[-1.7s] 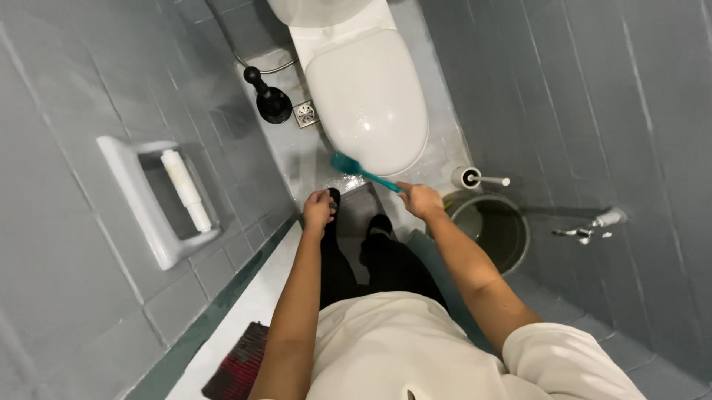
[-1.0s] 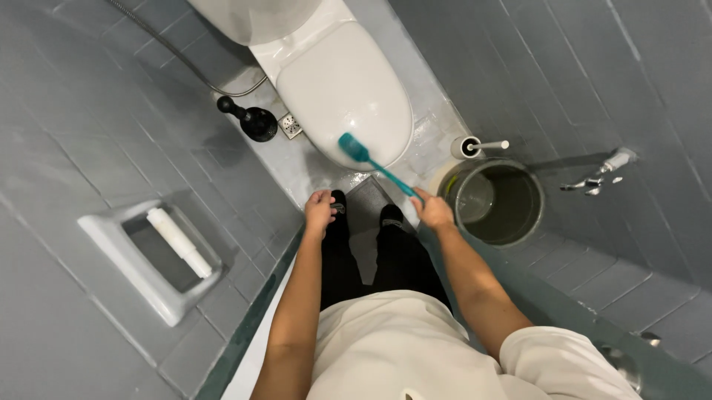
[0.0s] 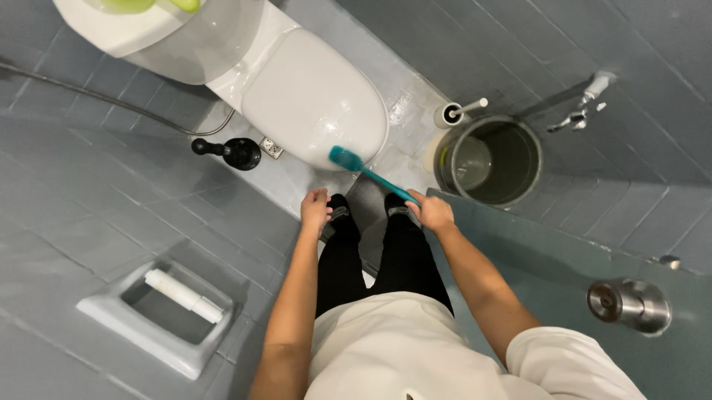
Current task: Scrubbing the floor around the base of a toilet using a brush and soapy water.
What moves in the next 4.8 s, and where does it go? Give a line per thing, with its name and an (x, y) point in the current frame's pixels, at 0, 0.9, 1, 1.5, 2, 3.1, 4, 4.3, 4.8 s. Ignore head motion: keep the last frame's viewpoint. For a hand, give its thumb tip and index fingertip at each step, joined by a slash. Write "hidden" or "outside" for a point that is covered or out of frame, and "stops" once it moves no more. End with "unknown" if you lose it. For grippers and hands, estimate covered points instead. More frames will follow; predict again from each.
teal long-handled scrub brush: (373, 176) (388, 165) (405, 150) (370, 173) (363, 138) (383, 142) (411, 122) (385, 85) (391, 90)
left hand: (324, 191)/(325, 192) (325, 186)/(325, 187) (323, 187)/(324, 186) (323, 178)/(323, 179) (329, 180)/(330, 180) (333, 179)/(336, 179) (328, 163)/(330, 164) (319, 158)/(322, 158) (316, 148)/(316, 148)
right hand: (409, 204)/(408, 193) (414, 201)/(417, 191) (421, 188)/(425, 181) (404, 199)/(405, 190) (407, 161)/(406, 151) (432, 143)/(428, 134) (446, 157)/(448, 162) (404, 119)/(407, 124) (408, 130)/(411, 135)

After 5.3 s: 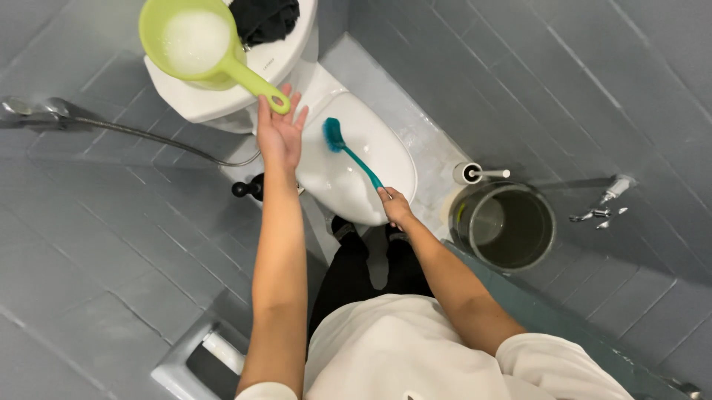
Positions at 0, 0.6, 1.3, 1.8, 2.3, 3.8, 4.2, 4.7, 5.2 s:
teal long-handled scrub brush: (353, 156) (345, 153) (334, 156) (344, 155) (355, 148) (346, 125) (347, 129) (360, 149) (355, 128)
lime green plastic water dipper: (202, 47) (200, 57) (270, 97) (277, 101) (277, 105) (295, 121) (296, 121) (293, 118) (236, 82)
left hand: (258, 95)/(272, 88) (242, 92)/(252, 98) (286, 141)/(295, 151) (289, 152)/(295, 163) (293, 163)/(298, 171) (316, 167)/(307, 176) (315, 166)/(307, 176) (302, 173)/(305, 185) (261, 147)/(270, 154)
right hand: (380, 189)/(379, 191) (374, 189)/(374, 191) (339, 187)/(337, 195) (341, 186)/(341, 188) (377, 179)/(383, 177) (377, 158)/(379, 159) (379, 162)/(383, 161) (390, 181)/(386, 164) (376, 166)/(381, 150)

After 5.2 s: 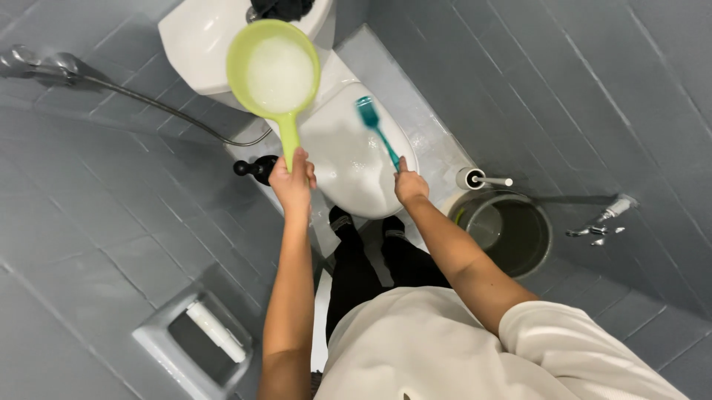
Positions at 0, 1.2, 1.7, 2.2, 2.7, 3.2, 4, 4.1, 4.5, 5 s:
teal long-handled scrub brush: (380, 134) (329, 133) (307, 159) (324, 197) (352, 189) (371, 197) (410, 219) (386, 231) (375, 230) (395, 240)
lime green plastic water dipper: (276, 78) (207, 82) stops
left hand: (299, 151)/(306, 158) (176, 84)/(214, 73) (260, 183)/(270, 183) (281, 202)/(290, 204) (303, 191)/(308, 193) (313, 204)/(320, 205) (321, 241)/(325, 242) (323, 241)/(327, 243) (326, 253)/(331, 253) (328, 255)/(333, 255)
right hand: (396, 174)/(402, 159) (359, 166)/(363, 152) (350, 175)/(341, 160) (366, 197)/(352, 190) (395, 206)/(386, 189) (409, 226)/(406, 209) (419, 264)/(426, 249) (408, 275)/(411, 258) (407, 268)/(400, 248) (421, 279)/(422, 262)

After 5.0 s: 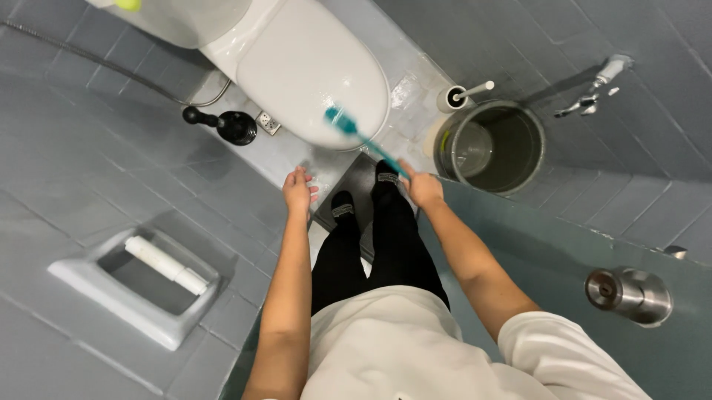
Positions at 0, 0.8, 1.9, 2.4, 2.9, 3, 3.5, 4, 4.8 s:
teal long-handled scrub brush: (368, 142) (400, 148) (385, 112) (381, 115) (295, 29) (294, 28) (351, 47) (329, 37) (311, 29)
left hand: (298, 169)/(305, 171) (303, 166)/(309, 169) (294, 145)/(300, 148) (282, 120)/(292, 125) (248, 84)/(257, 90) (245, 80)/(254, 86) (251, 71)/(260, 79) (249, 55)/(260, 61) (241, 50)/(254, 53)
right hand: (402, 180)/(401, 162) (407, 187)/(414, 175) (400, 151)/(404, 147) (390, 155)/(398, 151) (313, 76)/(320, 64) (321, 78)/(324, 64) (362, 81)/(367, 83) (360, 70)/(367, 73) (342, 55)/(346, 59)

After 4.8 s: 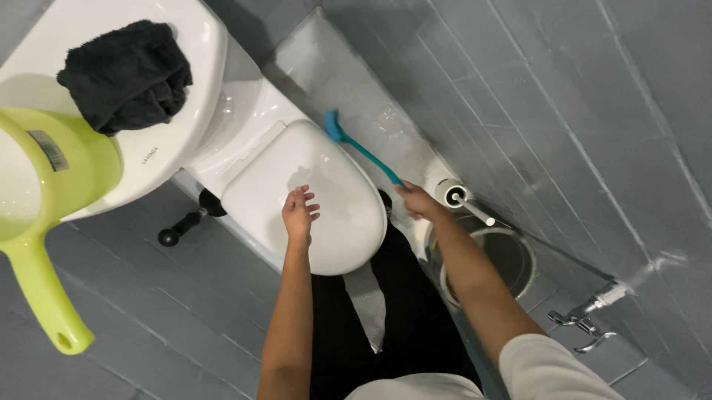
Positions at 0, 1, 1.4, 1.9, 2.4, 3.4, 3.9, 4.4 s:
teal long-handled scrub brush: (364, 152) (395, 177) (359, 152) (423, 199) (410, 209) (310, 272) (337, 309) (331, 324)
left hand: (296, 189)/(308, 187) (308, 191)/(319, 191) (315, 196)/(326, 196) (321, 208)/(330, 208) (340, 235)/(350, 234) (339, 294)/(334, 286) (343, 330)/(348, 327) (336, 346)/(349, 335)
right hand: (396, 187)/(396, 183) (434, 214)/(432, 211) (387, 196)/(386, 192) (446, 241)/(447, 236) (430, 248)/(428, 250) (353, 318)/(346, 294) (355, 375)/(346, 353) (367, 317)/(362, 303)

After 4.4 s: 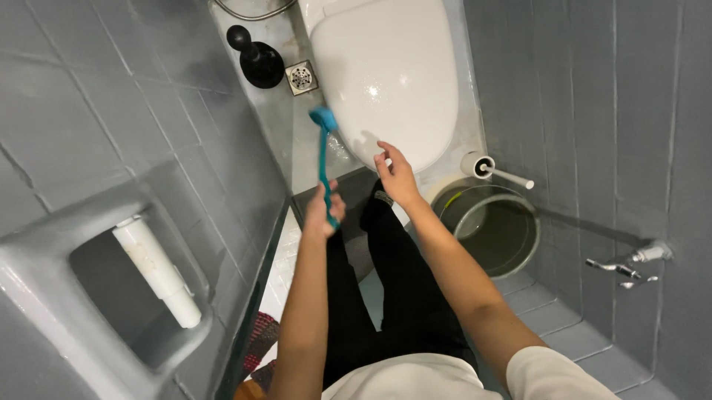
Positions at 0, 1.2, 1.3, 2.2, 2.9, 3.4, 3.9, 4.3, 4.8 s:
teal long-handled scrub brush: (324, 159) (332, 139) (337, 170) (314, 126) (300, 90) (299, 55) (299, 48) (316, 114) (295, 136)
left hand: (319, 181)/(334, 181) (335, 171)/(342, 171) (336, 195)/(344, 194) (310, 159)/(325, 167) (298, 118)/(310, 123) (299, 85)/(312, 88) (301, 81)/(305, 83) (317, 148)/(325, 146) (295, 163)/(300, 164)
right hand: (377, 158)/(377, 145) (377, 157)/(375, 142) (378, 158)/(377, 143) (354, 103)/(351, 88) (358, 95)/(355, 80) (359, 94)/(356, 79) (367, 114)/(364, 103) (372, 128)/(371, 113) (367, 170)/(366, 156)

